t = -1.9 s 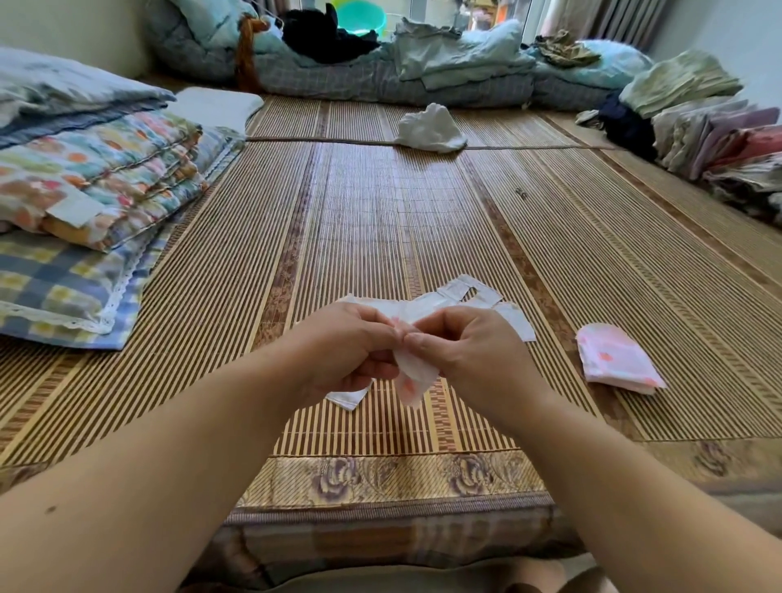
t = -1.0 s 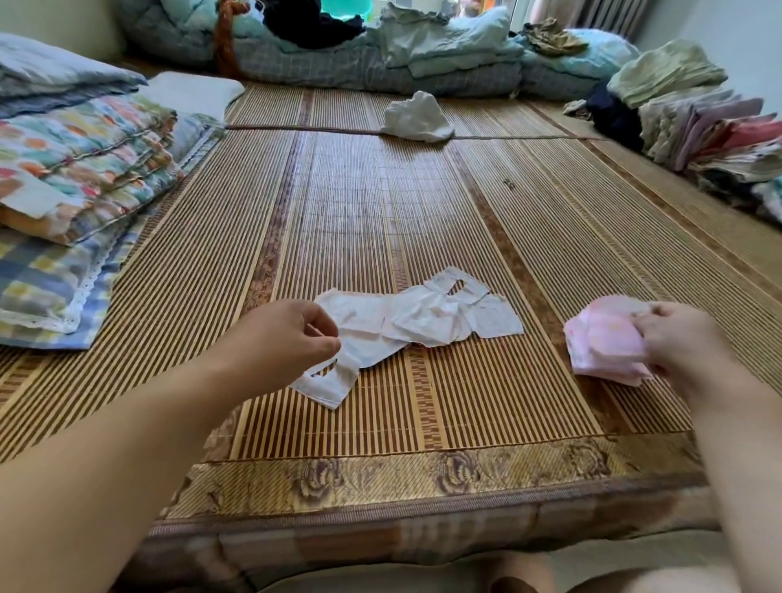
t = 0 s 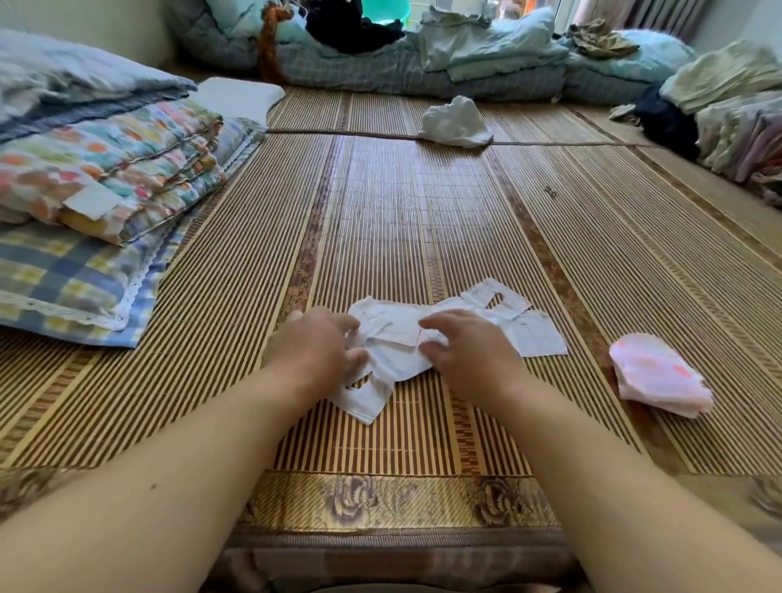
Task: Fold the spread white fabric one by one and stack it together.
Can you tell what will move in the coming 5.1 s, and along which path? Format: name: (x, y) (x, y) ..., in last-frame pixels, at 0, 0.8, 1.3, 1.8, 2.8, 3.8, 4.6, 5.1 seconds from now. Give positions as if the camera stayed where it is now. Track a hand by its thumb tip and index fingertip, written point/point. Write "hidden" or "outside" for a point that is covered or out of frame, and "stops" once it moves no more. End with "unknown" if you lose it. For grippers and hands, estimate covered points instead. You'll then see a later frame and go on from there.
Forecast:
pink and white fabric eye mask: (403, 325) (361, 287) (342, 303) (439, 396) (436, 399) (447, 399) (441, 395) (446, 367)
left hand: (369, 346)/(355, 318) (335, 223)/(391, 227) (249, 198)/(296, 182) (312, 370)/(318, 380) (305, 347)/(308, 359) (440, 359)/(436, 376) (371, 373)/(361, 374) (436, 348)/(429, 327)
right hand: (421, 335)/(417, 312) (388, 329)/(391, 305) (426, 369)/(428, 369) (533, 373)/(515, 367) (541, 371)/(544, 370) (484, 340)/(479, 350) (493, 388)/(513, 394) (444, 327)/(435, 329)

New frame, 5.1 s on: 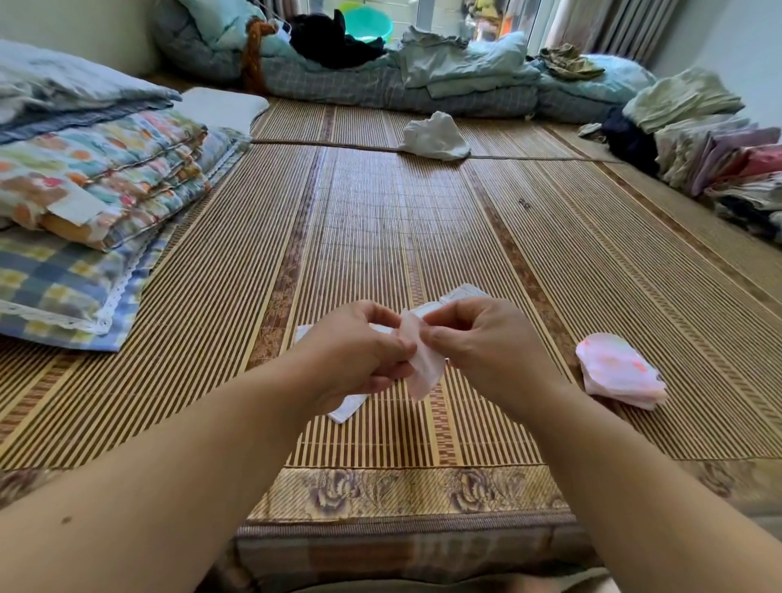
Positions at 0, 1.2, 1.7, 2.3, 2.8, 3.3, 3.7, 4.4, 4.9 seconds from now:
pink and white fabric eye mask: (420, 357) (430, 330) (608, 332) (618, 360) stops
blue patterned fabric eye mask: (434, 307) (434, 307) (434, 307) (434, 307) (395, 339) (372, 340) (363, 361) (356, 369) (359, 362)
left hand: (414, 347)/(407, 327) (418, 354)/(415, 324) (400, 345)/(405, 326) (343, 371)/(338, 334) (339, 381)/(296, 357) (348, 327)/(341, 338) (353, 328)/(354, 334) (304, 260)/(302, 252) (239, 305)/(246, 295)
right hand: (421, 326)/(413, 328) (434, 328)/(422, 320) (634, 310)/(624, 316) (633, 328)/(665, 317) (394, 367)/(388, 344) (398, 353)/(392, 296) (388, 382)/(351, 321) (378, 382)/(363, 358) (469, 394)/(477, 393)

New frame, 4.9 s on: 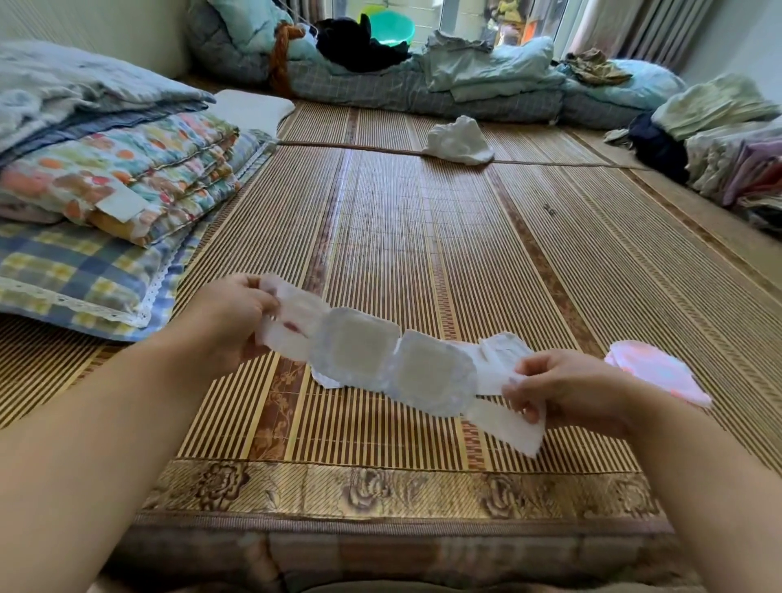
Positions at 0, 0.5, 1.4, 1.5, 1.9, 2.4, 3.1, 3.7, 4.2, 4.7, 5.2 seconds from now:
blue patterned fabric eye mask: (393, 363) (429, 410) (430, 414) (430, 413) (430, 411) (431, 414) (429, 410) (431, 414) (440, 409) (452, 386) (449, 375)
left hand: (274, 303)/(280, 293) (300, 385)/(300, 390) (413, 376)/(417, 383) (399, 368)/(406, 371) (408, 392)/(408, 382) (422, 392)/(429, 393) (362, 390)/(337, 379) (366, 419)/(352, 390) (374, 399)/(369, 372) (404, 381)/(428, 356) (439, 355)/(441, 301)
right hand: (499, 399)/(507, 399) (532, 373)/(542, 386) (454, 374)/(455, 389) (466, 376)/(471, 384) (463, 394)/(478, 388) (447, 420)/(454, 426) (483, 420)/(506, 412) (482, 418)/(495, 426) (494, 405)/(504, 368) (500, 370)/(487, 361) (451, 346)/(451, 330)

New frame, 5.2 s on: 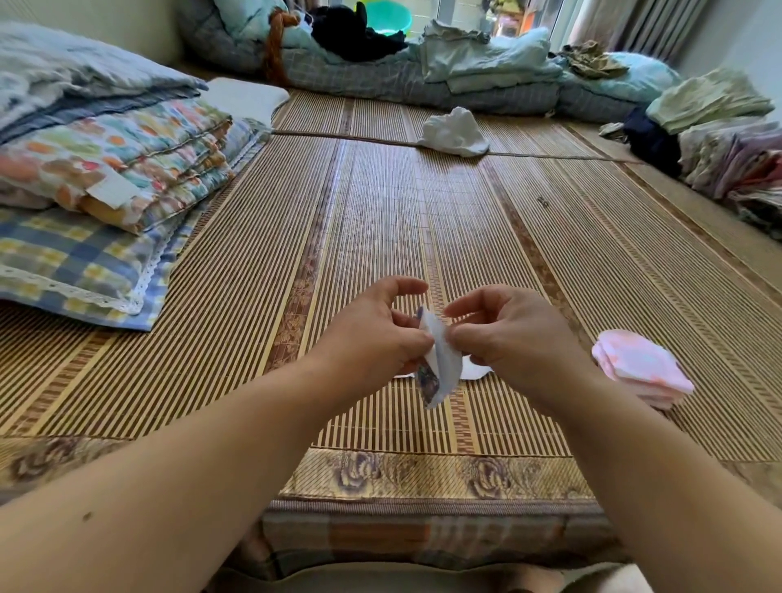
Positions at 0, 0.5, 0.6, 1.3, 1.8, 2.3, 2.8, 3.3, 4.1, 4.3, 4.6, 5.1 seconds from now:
blue patterned fabric eye mask: (437, 359) (437, 380) (441, 382) (570, 295) (644, 354) (639, 351) stops
pink and white fabric eye mask: (473, 369) (473, 369) (473, 369) (473, 369) (473, 369) (424, 351) (412, 347) (414, 351) (417, 336) (411, 328) (405, 339) (406, 364)
left hand: (429, 341)/(432, 288) (423, 344)/(438, 330) (432, 340)/(437, 339) (445, 314)/(445, 299) (418, 328)/(419, 326) (344, 345)/(316, 332) (330, 326)/(327, 331) (409, 314)/(400, 308) (361, 340)/(357, 338) (364, 340)/(355, 308) (383, 330)/(382, 308) (401, 335)/(409, 326)
right hand: (441, 332)/(441, 316) (440, 329)/(439, 320) (439, 331)/(439, 322) (565, 292)/(564, 290) (651, 350)/(670, 342) (487, 338)/(517, 333) (478, 318)/(490, 310) (441, 296)/(434, 321) (461, 319)/(471, 310) (450, 300)/(461, 283) (428, 310)/(425, 309) (397, 337)/(392, 320)

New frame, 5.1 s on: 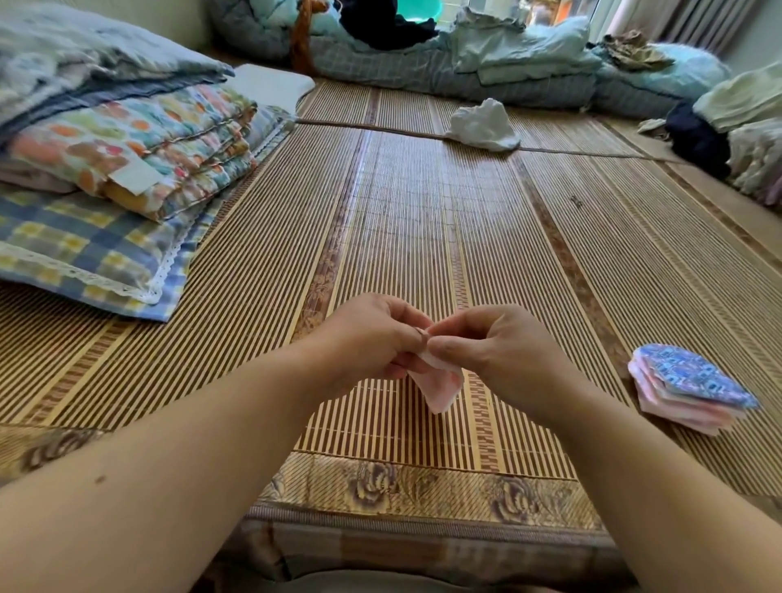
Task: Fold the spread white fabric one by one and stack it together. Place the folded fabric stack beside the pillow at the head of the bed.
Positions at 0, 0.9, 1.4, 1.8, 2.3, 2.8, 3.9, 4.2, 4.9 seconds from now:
pink and white fabric eye mask: (437, 380) (693, 364) (678, 389) (652, 384) (456, 372) (405, 334) (387, 296) (173, 240) hidden
stack of folded eye masks: (690, 389) (690, 389) (687, 392) (658, 369) (452, 351) (399, 314) (384, 293) (183, 243) outside
left hand: (426, 341)/(435, 332) (507, 377)/(512, 355) (502, 399)/(507, 377) (496, 386)/(497, 353) (444, 391)/(449, 309) (380, 330)/(386, 306) (382, 302)/(347, 218) (236, 253)/(187, 156) outside
right hand: (423, 344)/(417, 325) (684, 347)/(716, 339) (638, 362)/(659, 393) (602, 367)/(630, 338) (423, 390)/(419, 307) (399, 399)/(414, 291) (411, 317)/(416, 270) (303, 260)/(317, 189) outside

